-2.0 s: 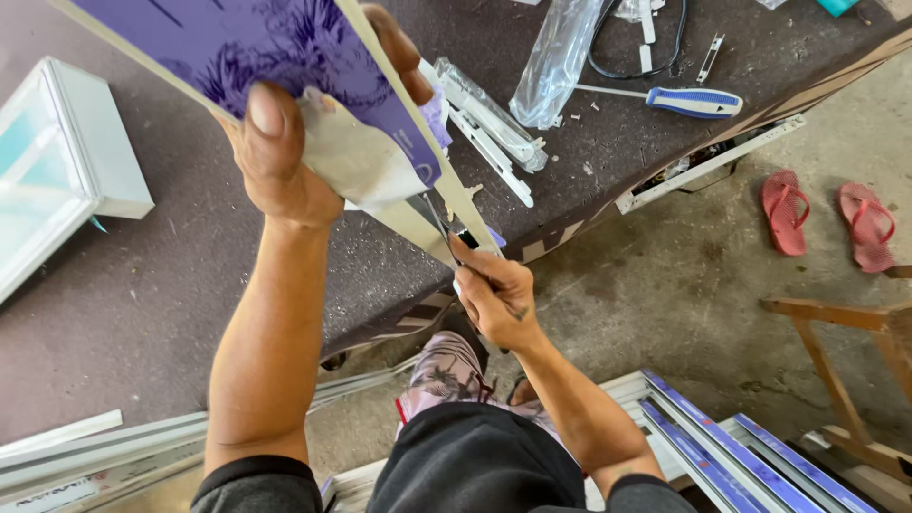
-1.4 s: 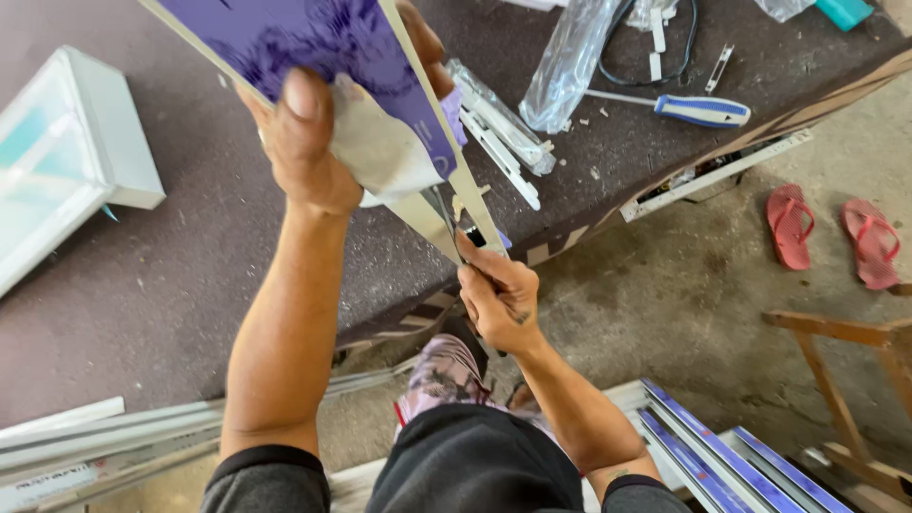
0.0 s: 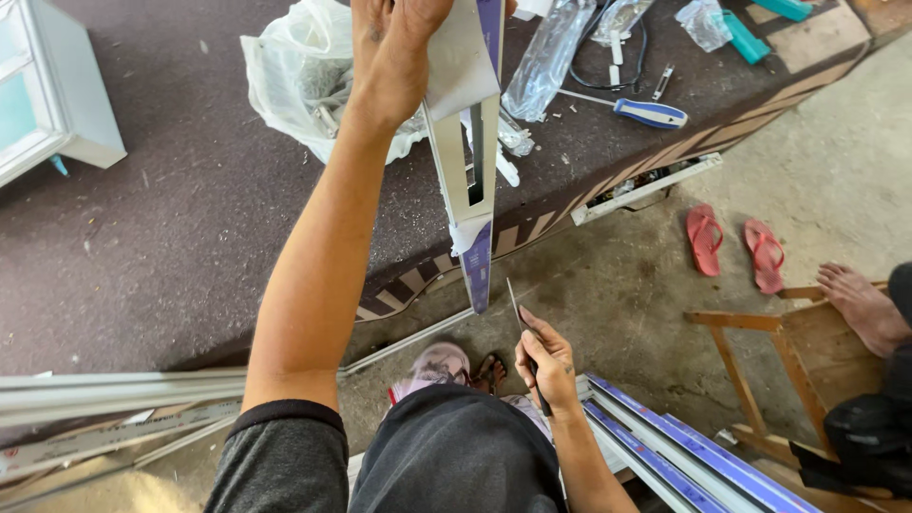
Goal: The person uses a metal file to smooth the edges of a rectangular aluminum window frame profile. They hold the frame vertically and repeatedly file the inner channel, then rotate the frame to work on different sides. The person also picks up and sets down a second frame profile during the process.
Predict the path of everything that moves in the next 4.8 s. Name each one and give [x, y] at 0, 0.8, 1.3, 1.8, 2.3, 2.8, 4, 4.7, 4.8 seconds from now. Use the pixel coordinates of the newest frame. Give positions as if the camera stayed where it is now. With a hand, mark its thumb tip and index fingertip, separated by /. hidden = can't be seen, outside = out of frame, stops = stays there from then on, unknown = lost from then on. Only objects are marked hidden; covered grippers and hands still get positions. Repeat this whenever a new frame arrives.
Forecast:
slotted aluminum profile with purple film: [465, 100] [479, 83] [467, 85] [457, 108] [448, 88] [455, 78] [428, 99] [438, 86] [442, 78]
thin metal file: [523, 331] [478, 316] [479, 283] [498, 289] [479, 244] [460, 222] [457, 235] [452, 222] [463, 239]
left hand: outside outside [419, 160]/[332, 90] [474, 47]/outside [433, 35]/[460, 39] [435, 64]/[462, 46] [410, 86]/[391, 62] [420, 78]/[429, 57] [422, 87]/[448, 65]
right hand: [522, 324]/[515, 297] [480, 314]/[478, 283] [479, 272]/[479, 244] [499, 283]/[489, 253] [480, 255]/[471, 228] [467, 247]/[462, 221] stops

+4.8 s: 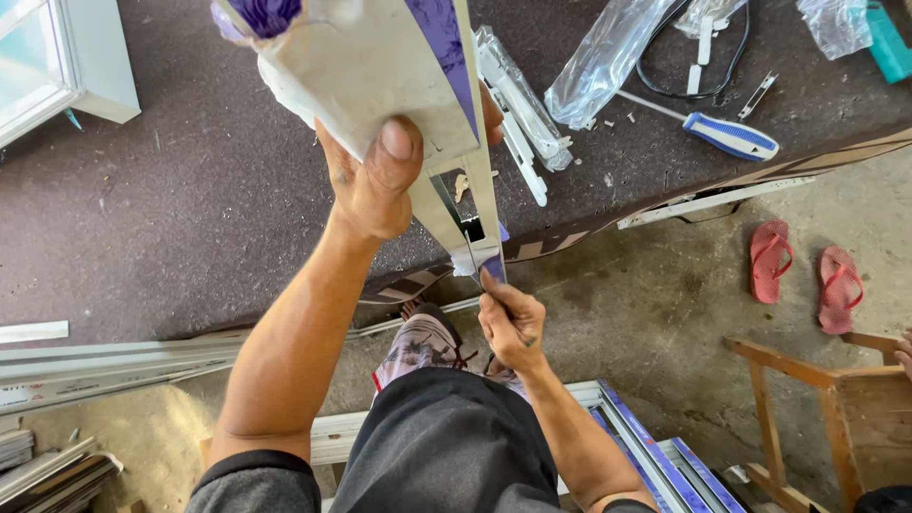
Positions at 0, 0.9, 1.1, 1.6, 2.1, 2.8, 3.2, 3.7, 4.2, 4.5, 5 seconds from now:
thin metal file: [476, 271] [473, 268] [461, 237] [461, 232] [471, 266] [459, 230] [458, 228] [462, 233] [472, 264] [471, 265] [453, 224]
left hand: [402, 153]/[457, 105] [400, 127]/[399, 70] [386, 152]/[441, 111] [384, 137]/[371, 83] [389, 133]/[381, 70] [392, 142]/[433, 91] [390, 138]/[412, 90] [385, 146]/[443, 82] [392, 151]/[455, 85] [383, 152]/[417, 83] [382, 148]/[439, 85]

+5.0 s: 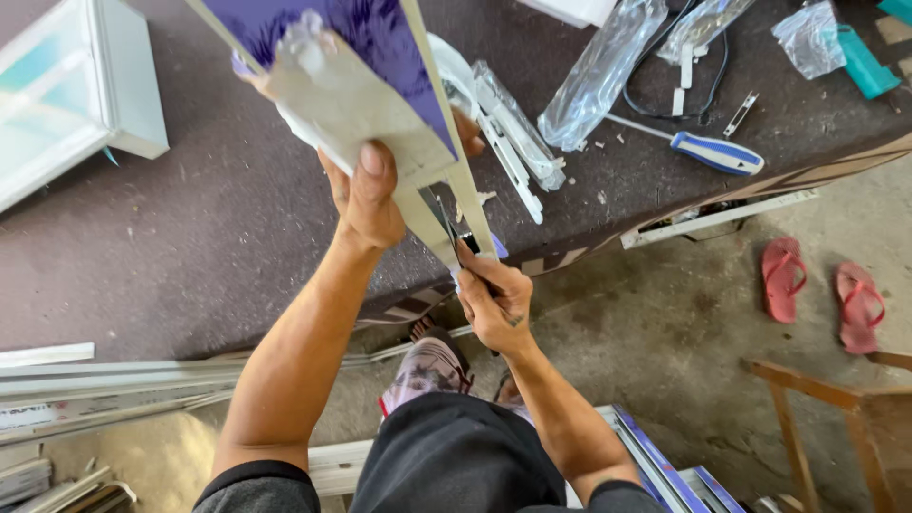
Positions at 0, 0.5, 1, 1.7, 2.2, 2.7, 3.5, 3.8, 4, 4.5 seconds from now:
slotted aluminum profile with purple film: [416, 148] [419, 150] [416, 151] [421, 152] [452, 163] [471, 178] [455, 167] [405, 178] [399, 180] [385, 181]
thin metal file: [455, 242] [472, 277] [452, 245] [464, 271] [502, 300] [506, 296] [486, 292] [467, 292] [463, 293] [461, 283]
left hand: [379, 165]/[432, 110] [375, 163]/[434, 107] [375, 165]/[430, 103] [388, 163]/[451, 115] [418, 149]/[452, 115] [454, 141]/[479, 118] [418, 154]/[402, 111] [336, 180]/[413, 124] [326, 187]/[404, 131] [303, 187]/[388, 130]
right hand: [472, 294]/[470, 264] [472, 289]/[465, 262] [468, 289]/[462, 262] [473, 293]/[472, 260] [513, 318]/[503, 297] [512, 300]/[501, 277] [489, 308]/[481, 289] [475, 316]/[467, 298] [469, 312]/[461, 306] [466, 315]/[458, 301]

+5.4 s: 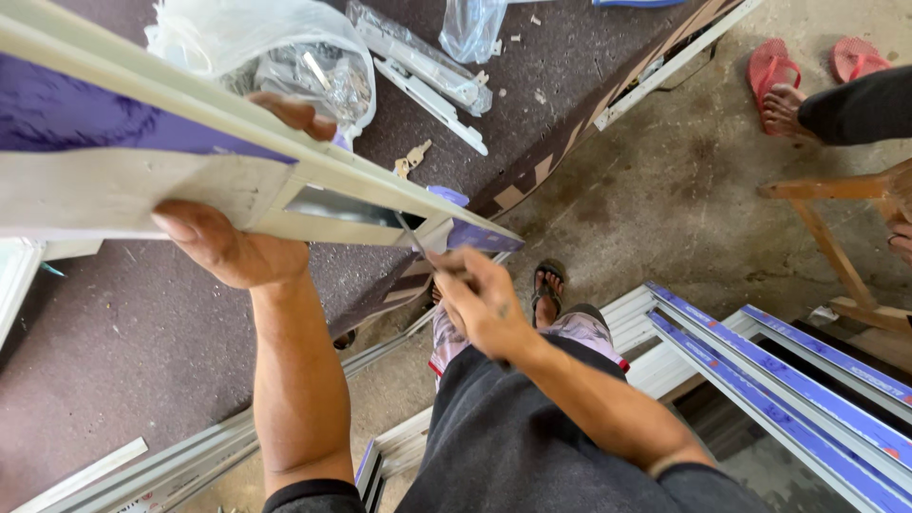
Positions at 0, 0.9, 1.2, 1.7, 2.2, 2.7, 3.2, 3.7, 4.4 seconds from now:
slotted aluminum profile with purple film: [259, 182] [264, 173] [272, 160] [298, 140] [339, 138] [329, 143] [320, 139] [333, 137] [300, 149]
thin metal file: [423, 251] [428, 257] [423, 230] [449, 234] [456, 229] [461, 245] [456, 234] [446, 225] [451, 234]
left hand: [175, 221]/[227, 117] [181, 209]/[233, 111] [204, 192]/[247, 91] [239, 161]/[285, 79] [278, 137]/[308, 101] [272, 156]/[303, 118] [263, 172]/[302, 127] [278, 147]/[311, 118] [247, 181]/[286, 87]
right hand: [439, 268]/[424, 258] [439, 273]/[425, 264] [442, 244]/[427, 229] [464, 263]/[447, 229] [471, 250]/[455, 228] [469, 263]/[455, 240] stops

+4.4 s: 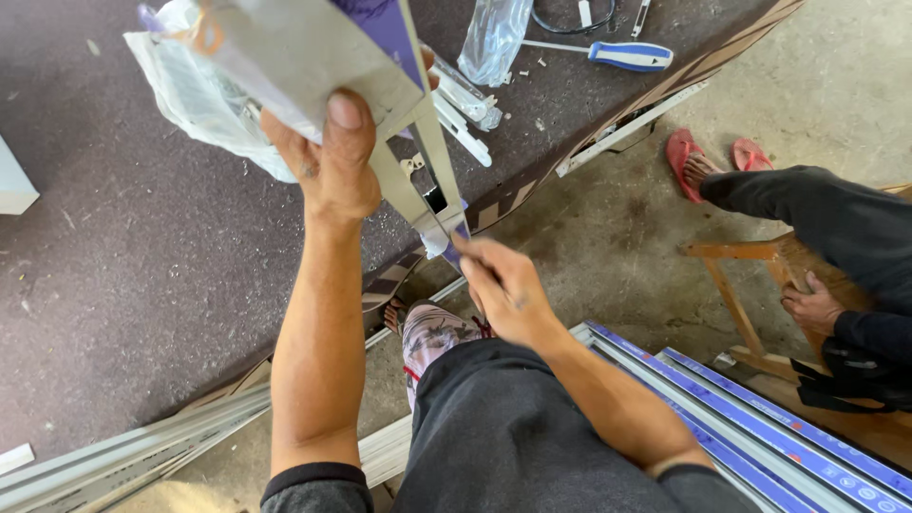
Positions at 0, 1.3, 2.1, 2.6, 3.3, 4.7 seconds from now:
slotted aluminum profile with purple film: [392, 103] [397, 90] [423, 135] [415, 89] [418, 96] [427, 93]
thin metal file: [447, 235] [463, 230] [484, 200] [456, 188] [478, 210] [475, 214]
left hand: [353, 116]/[382, 49] [362, 87]/[380, 68] [417, 96]/[408, 23] [407, 111]/[394, 32] [403, 119]/[408, 69] [453, 142]/[456, 105]
right hand: [463, 257]/[448, 240] [475, 265]/[467, 232] [513, 238]/[490, 203] [487, 232]/[468, 187] [501, 242]/[499, 218] [481, 237]/[493, 238]

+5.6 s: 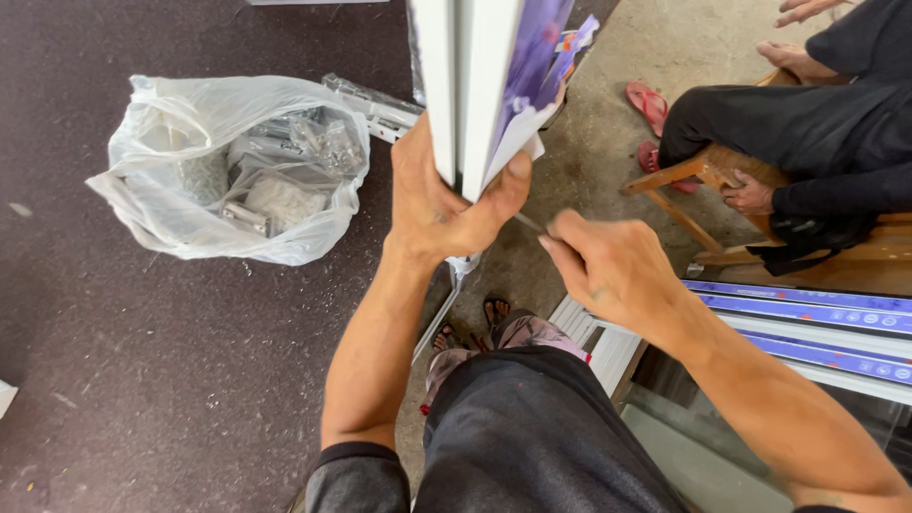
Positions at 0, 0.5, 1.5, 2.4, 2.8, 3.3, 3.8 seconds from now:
slotted aluminum profile with purple film: [477, 128] [479, 130] [473, 132] [466, 132] [474, 144] [456, 145] [460, 140]
thin metal file: [534, 225] [515, 222] [531, 220] [519, 236] [509, 275] [504, 279] [489, 241]
left hand: [518, 148]/[499, 111] [521, 150]/[505, 110] [514, 133]/[497, 94] [507, 138]/[479, 107] [473, 117]/[419, 71] [443, 111]/[428, 65] [448, 108]/[412, 69]
right hand: [532, 238]/[539, 230] [531, 237]/[545, 233] [538, 234]/[556, 234] [539, 264]/[532, 253] [536, 309]/[517, 285] [528, 302]/[510, 282] [515, 270]/[501, 247]

